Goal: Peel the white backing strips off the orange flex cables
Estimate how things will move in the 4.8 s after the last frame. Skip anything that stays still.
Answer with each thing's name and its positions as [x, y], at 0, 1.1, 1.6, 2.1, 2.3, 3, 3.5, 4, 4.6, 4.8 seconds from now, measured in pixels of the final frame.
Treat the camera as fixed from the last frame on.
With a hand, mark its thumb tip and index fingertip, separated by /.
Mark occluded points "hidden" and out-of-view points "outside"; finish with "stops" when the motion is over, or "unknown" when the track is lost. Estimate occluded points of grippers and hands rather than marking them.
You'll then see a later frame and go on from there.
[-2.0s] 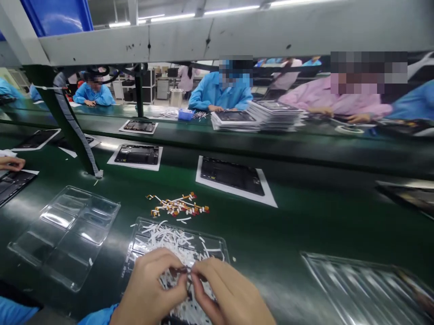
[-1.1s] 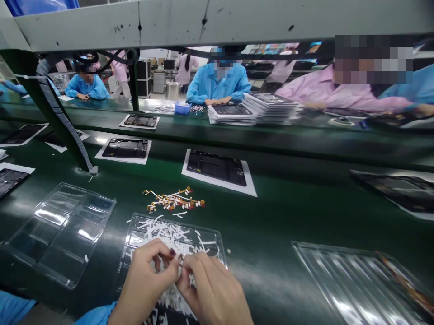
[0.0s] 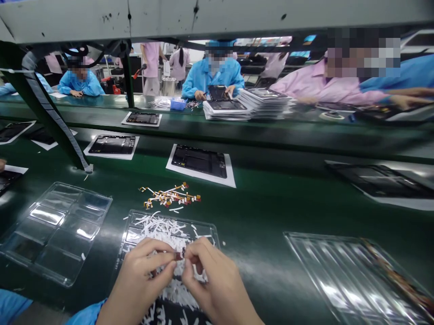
orange flex cable: [180, 255] [73, 222] stops
orange flex cable: hidden hidden hidden [169, 189] [169, 196] [180, 229] [187, 258] [188, 251] [190, 268] [193, 258]
right hand: [193, 255]/[187, 265] [82, 194]/[85, 190] [176, 193]/[176, 186] [178, 186]/[176, 191] [177, 193]/[174, 196] [179, 230]/[177, 233] [192, 262]/[187, 267] [189, 256]/[181, 257] [190, 259]/[189, 277] [190, 251]/[190, 268]

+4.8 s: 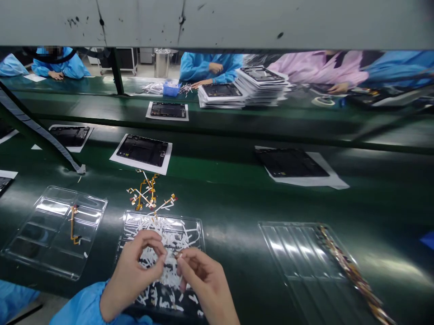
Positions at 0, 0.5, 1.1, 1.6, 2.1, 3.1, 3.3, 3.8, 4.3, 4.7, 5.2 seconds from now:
orange flex cable: [178, 259] [170, 257] [175, 258] [174, 259] [171, 263] [171, 260] [168, 257] [172, 256] [176, 258] [171, 260] [176, 260]
left hand: [161, 257]/[161, 242] [161, 256]/[168, 248] [170, 263]/[162, 241] [164, 253]/[162, 235] [162, 255]/[165, 236] [159, 254]/[158, 236] [160, 251]/[162, 247] [165, 259]/[174, 251] [155, 249]/[160, 247] [161, 248]/[163, 243] [171, 259]/[175, 257]
right hand: [175, 256]/[176, 266] [170, 261]/[167, 264] [174, 259]/[174, 269] [176, 254]/[176, 267] [171, 261]/[170, 271] [170, 258]/[173, 268] [169, 258]/[168, 264] [172, 253]/[166, 261] [179, 255]/[177, 267] [176, 263]/[173, 267] [176, 262]/[170, 264]

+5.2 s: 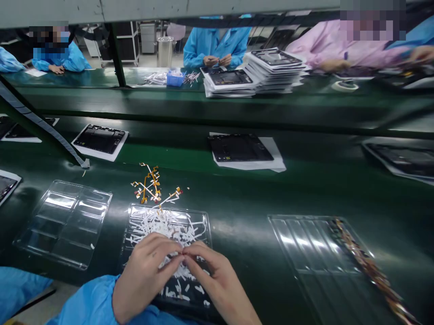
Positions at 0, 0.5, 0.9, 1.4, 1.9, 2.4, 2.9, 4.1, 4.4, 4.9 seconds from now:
orange flex cable: [182, 253] [186, 257] [196, 269] [183, 256] [180, 249] [180, 239] [179, 243] [176, 244] [175, 246] [174, 236]
left hand: [177, 252]/[181, 250] [159, 236]/[165, 235] [184, 264]/[188, 259] [177, 258]/[183, 263] [174, 251]/[178, 257] [175, 244]/[179, 244] [173, 248]/[178, 249] [173, 245]/[175, 254] [172, 241]/[170, 254] [174, 240]/[174, 252]
right hand: [182, 255]/[175, 257] [204, 263]/[191, 262] [191, 279]/[180, 233] [192, 255]/[179, 244] [190, 255]/[183, 262] [192, 251]/[185, 241] [183, 244]/[184, 256] [181, 243]/[185, 257] [183, 250]/[178, 249] [179, 248]/[174, 240]

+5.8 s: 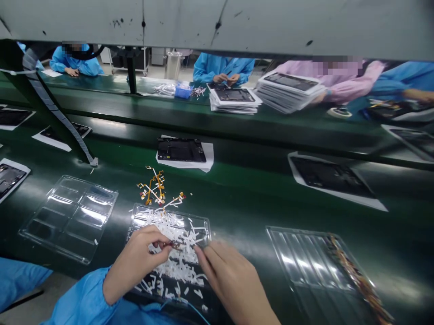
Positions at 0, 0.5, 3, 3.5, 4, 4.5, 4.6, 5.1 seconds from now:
orange flex cable: [170, 244] [128, 231] [84, 222] [84, 222] [84, 222] hidden hidden hidden
orange flex cable: [174, 200] [174, 200] [175, 205] [181, 196] [203, 248] [188, 234] [191, 237] [179, 249]
left hand: [167, 246]/[171, 250] [119, 239]/[118, 241] unknown
right hand: [200, 249]/[199, 259] [112, 226]/[111, 232] [189, 199]/[185, 199] [186, 202]/[189, 201] [209, 251]/[201, 248] [204, 242]/[200, 240] [208, 250]/[203, 246] [180, 257]/[176, 246]

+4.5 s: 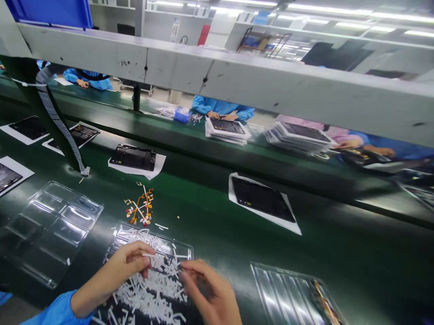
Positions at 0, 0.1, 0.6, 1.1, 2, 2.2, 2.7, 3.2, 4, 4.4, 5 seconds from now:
orange flex cable: [166, 260] [169, 264] [154, 277] [152, 271] [158, 270] [155, 269] [152, 273] [152, 269] [153, 274] [159, 273] [157, 279]
left hand: [152, 259]/[155, 256] [148, 253]/[150, 254] [151, 276]/[156, 275] [152, 274]/[153, 268] [147, 267]/[148, 264] [149, 270]/[154, 270] [145, 270]/[152, 273] [145, 268]/[151, 261] [147, 270]/[151, 252] [148, 279]/[158, 275] [138, 262]/[147, 252]
right hand: [181, 272]/[178, 269] [184, 281]/[180, 276] [154, 286]/[152, 272] [153, 275]/[151, 280] [160, 270]/[156, 276] [158, 274]/[153, 280] [153, 277]/[148, 283] [153, 276]/[147, 278] [152, 276]/[150, 284] [159, 272]/[152, 280] [161, 277]/[159, 291]

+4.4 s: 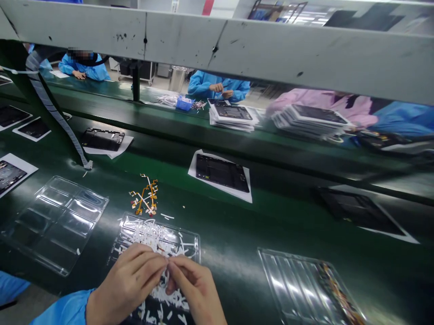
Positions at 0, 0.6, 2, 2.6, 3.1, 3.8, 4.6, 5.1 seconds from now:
orange flex cable: [167, 262] [165, 267] [201, 283] [170, 266] [164, 262] [161, 253] [110, 217] [61, 212]
left hand: [157, 268]/[167, 264] [146, 252]/[154, 242] [141, 253]/[150, 252] [163, 270]/[168, 275] [163, 261]/[158, 272] [163, 255]/[159, 230] [97, 213]/[99, 208] [46, 212]/[45, 213]
right hand: [168, 261]/[161, 268] [170, 265]/[168, 278] [199, 290]/[186, 274] [179, 272]/[169, 266] [173, 270]/[165, 268] [169, 265]/[162, 255] [183, 256]/[176, 253] [147, 204]/[149, 205]

